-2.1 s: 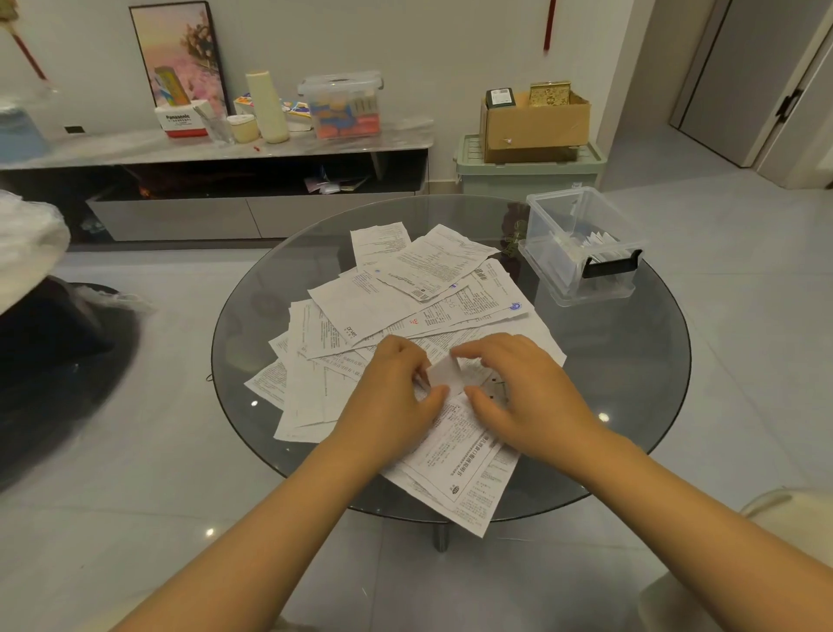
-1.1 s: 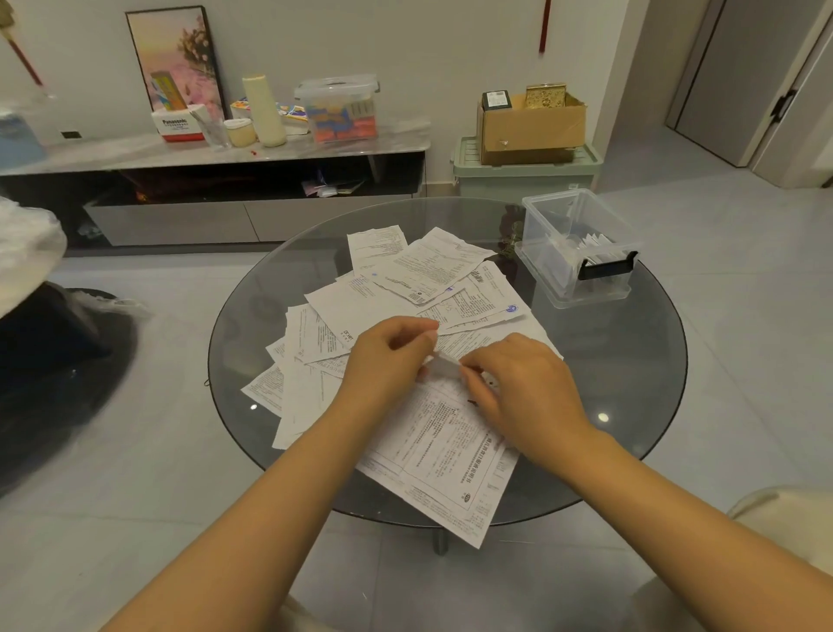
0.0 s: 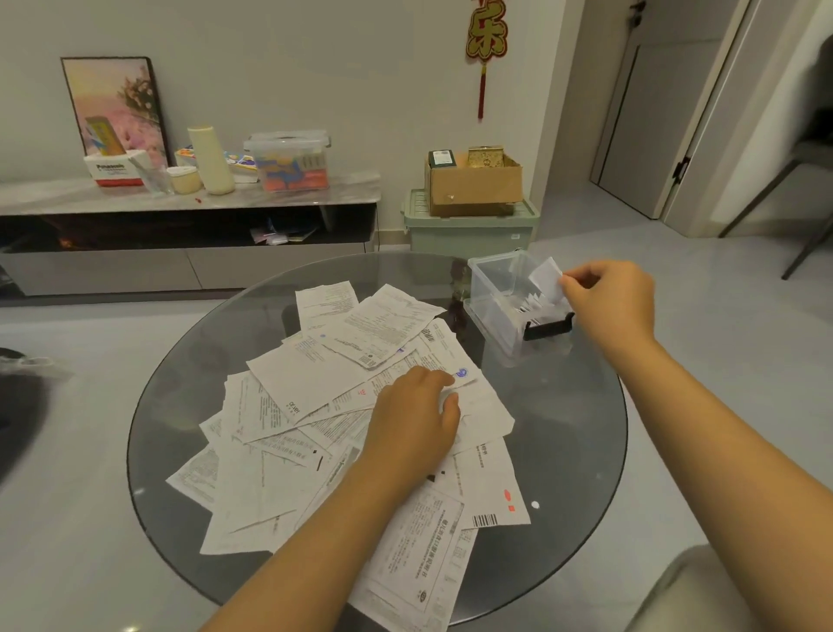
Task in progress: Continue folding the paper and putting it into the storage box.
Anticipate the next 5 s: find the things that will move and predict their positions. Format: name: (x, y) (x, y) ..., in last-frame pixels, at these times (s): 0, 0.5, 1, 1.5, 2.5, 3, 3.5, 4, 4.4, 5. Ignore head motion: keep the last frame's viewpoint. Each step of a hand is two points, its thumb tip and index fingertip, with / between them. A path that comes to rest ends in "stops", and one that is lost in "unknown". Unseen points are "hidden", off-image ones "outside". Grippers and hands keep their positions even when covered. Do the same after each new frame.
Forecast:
small folded white paper: (548, 278) (530, 305) (533, 303) (536, 302) (542, 301) hidden hidden hidden hidden hidden
white leaflet with a printed border: (416, 547) (416, 547) (416, 547) (416, 547) (416, 547) (399, 547) (402, 544) (446, 470) (456, 451) (431, 464)
left hand: (455, 385)/(454, 367) (453, 385)/(452, 367) (452, 383)/(453, 365) (452, 383)/(453, 364) (447, 381)/(452, 363) (456, 488)/(462, 439) (444, 500)/(430, 483) (457, 438)/(451, 406) (432, 442)/(442, 446) (434, 479)/(430, 435)
right hand: (569, 278)/(561, 282) (554, 298)/(551, 298) (569, 269)/(560, 273) (560, 287)/(552, 285) (546, 281)/(540, 280) (473, 380)/(469, 378) (441, 468)/(442, 469) (477, 423)/(470, 421) (489, 412)/(471, 405) (439, 471)/(432, 452)

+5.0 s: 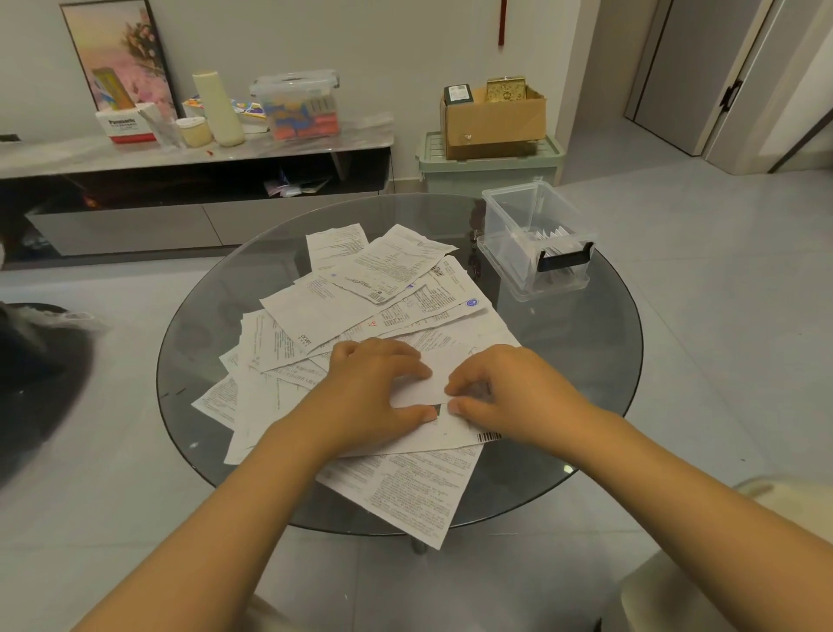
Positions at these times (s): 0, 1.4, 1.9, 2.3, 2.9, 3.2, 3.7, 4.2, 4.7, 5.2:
white leaflet with a printed border: (436, 387) (448, 375) (454, 400) (449, 393) (447, 389) (453, 377) (531, 224) (580, 210) (563, 221) (579, 236)
left hand: (440, 403)/(437, 365) (432, 388)/(428, 343) (458, 398)/(454, 382) (469, 396)/(445, 397) (443, 383)/(437, 368) (447, 352)/(440, 358) (462, 223)/(490, 222) (565, 225)/(561, 247) (555, 222)/(545, 254) (564, 220)/(567, 243)
right hand: (445, 396)/(439, 380) (465, 383)/(466, 338) (464, 401)/(454, 383) (459, 381)/(460, 388) (459, 368)/(442, 367) (453, 384)/(451, 365) (538, 235)/(535, 225) (591, 211)/(587, 211) (580, 208)/(572, 215) (599, 220)/(582, 220)

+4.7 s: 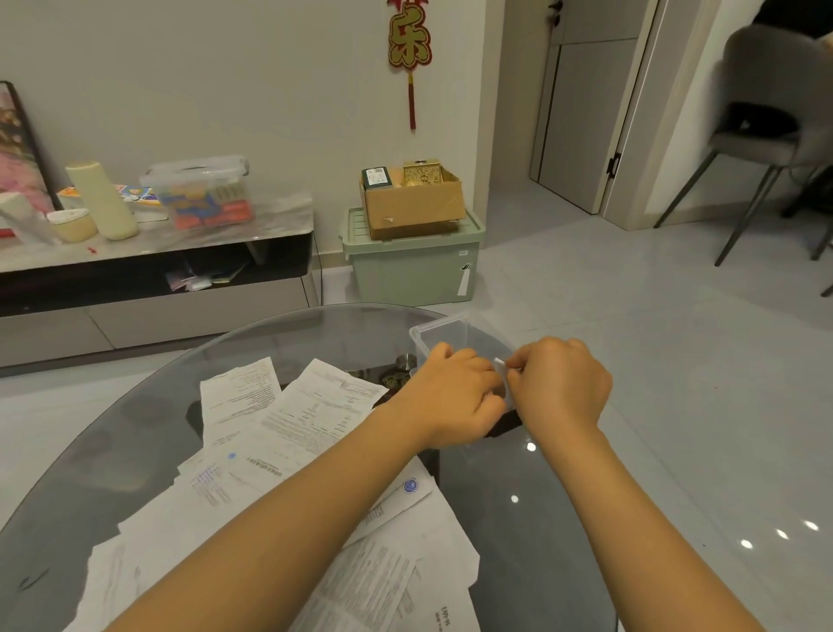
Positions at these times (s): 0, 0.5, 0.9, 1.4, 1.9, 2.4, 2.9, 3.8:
white leaflet with a printed border: (501, 365) (522, 387) hidden hidden hidden hidden hidden hidden
printed leaflet with a blue logo: (367, 586) (367, 586) (367, 586) (367, 586) (360, 619) outside outside outside
left hand: (496, 390)/(488, 406) (505, 389)/(509, 390) (510, 385)/(521, 383) (452, 480)/(470, 437) outside/(353, 569) outside/(343, 626) outside outside/(230, 617)
right hand: (518, 354)/(510, 356) (540, 366)/(522, 368) (539, 360)/(525, 353) (506, 427)/(487, 415) (402, 620)/(384, 607) outside/(338, 595) (354, 619)/(354, 614) outside/(353, 582)

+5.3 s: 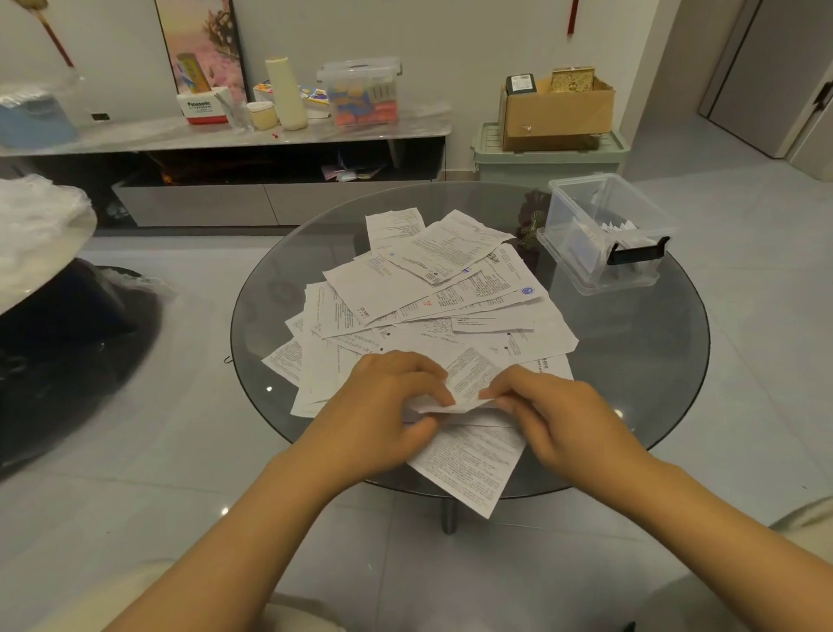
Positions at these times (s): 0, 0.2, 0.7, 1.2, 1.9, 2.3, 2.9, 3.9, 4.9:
printed leaflet with a blue logo: (462, 395) (476, 402) (480, 389) (494, 402) (485, 419) (480, 390) (476, 397) (575, 318) (614, 303)
left hand: (437, 416)/(452, 403) (456, 411)/(463, 410) (470, 408)/(452, 332) (460, 399)/(481, 388) (496, 459)/(496, 393) (480, 394)/(464, 395) (456, 403)/(450, 362) (536, 317)/(526, 308) (503, 320)/(516, 317)
right hand: (494, 394)/(486, 401) (517, 400)/(508, 406) (499, 417)/(526, 412) (514, 405)/(500, 370) (505, 436)/(508, 447) (480, 395)/(483, 364) (491, 385)/(473, 359) (593, 315)/(596, 301) (624, 303)/(629, 300)

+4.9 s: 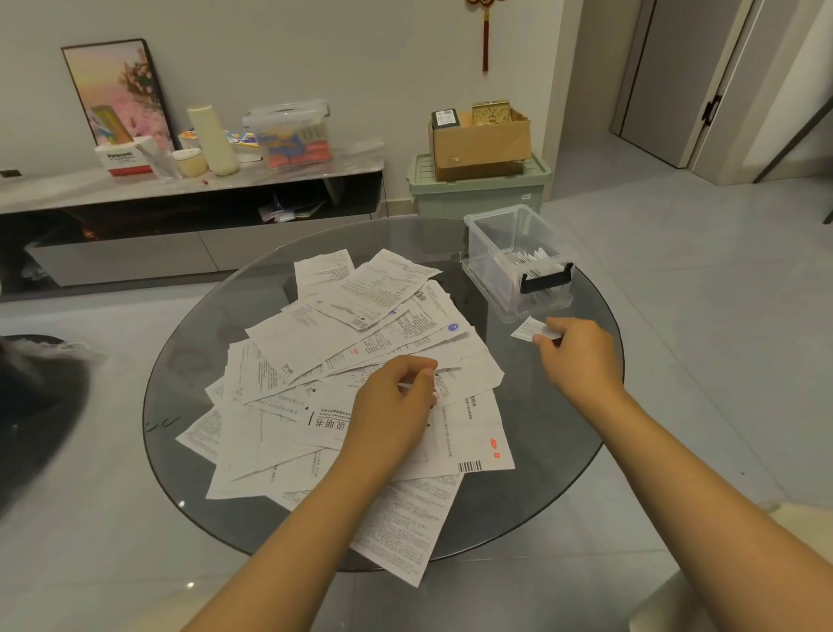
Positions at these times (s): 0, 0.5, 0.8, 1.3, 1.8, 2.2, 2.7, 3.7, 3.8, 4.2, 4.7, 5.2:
mostly blank white leaflet: (301, 339) (301, 339) (301, 339) (301, 339) (301, 339) (301, 339) (335, 332) (413, 377) (407, 376) (417, 385) (434, 396) (434, 423)
left hand: (425, 364)/(439, 358) (424, 365)/(438, 359) (415, 367)/(429, 359) (411, 371)/(427, 365) (426, 404)/(404, 361) (399, 367)/(390, 348) (320, 356)/(335, 347) (382, 390)/(383, 354) (383, 388)/(360, 334) (406, 413)/(345, 325) (447, 442)/(438, 398) (407, 445)/(412, 438)
right hand: (543, 330)/(549, 325) (533, 331)/(536, 311) (534, 334)/(533, 317) (549, 345)/(529, 325) (499, 362)/(482, 342) (470, 376)/(461, 361) (470, 376)/(458, 360) (471, 383)/(471, 387) (462, 385)/(470, 395) (450, 396)/(475, 404) (463, 408)/(484, 440) (444, 448)/(434, 415)

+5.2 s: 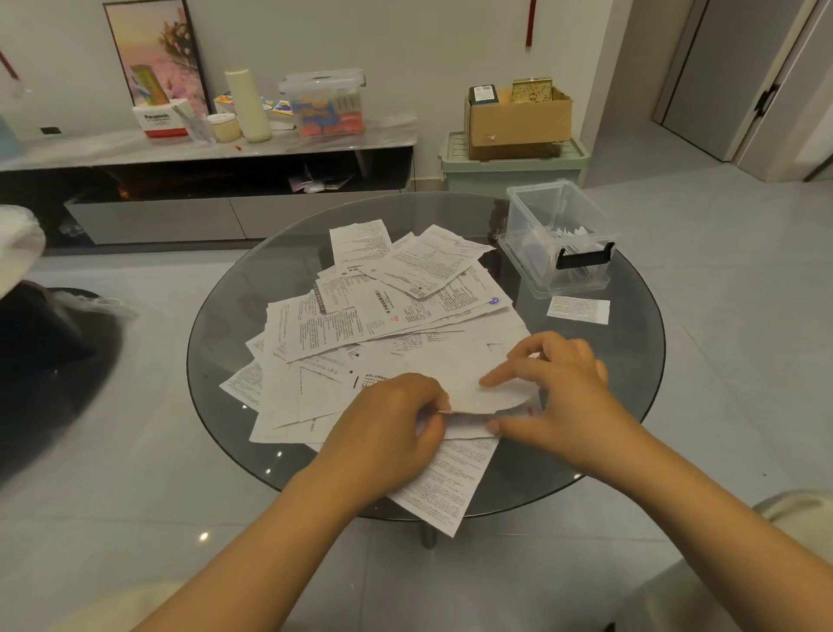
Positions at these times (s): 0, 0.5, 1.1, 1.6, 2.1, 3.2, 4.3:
mostly blank white leaflet: (475, 388) (462, 379) (454, 386) (449, 405) (472, 395) (492, 377) (562, 306)
left hand: (444, 410)/(448, 404) (446, 407)/(431, 362) (435, 398)/(445, 359) (470, 426)/(457, 382) (469, 395)/(453, 398) (482, 367)/(470, 353) (478, 337)/(490, 322)
right hand: (481, 415)/(473, 383) (461, 389)/(484, 360) (486, 396)/(462, 392) (460, 421)/(466, 429) (500, 387)/(509, 403) (504, 368)/(514, 358) (561, 312)/(561, 298)

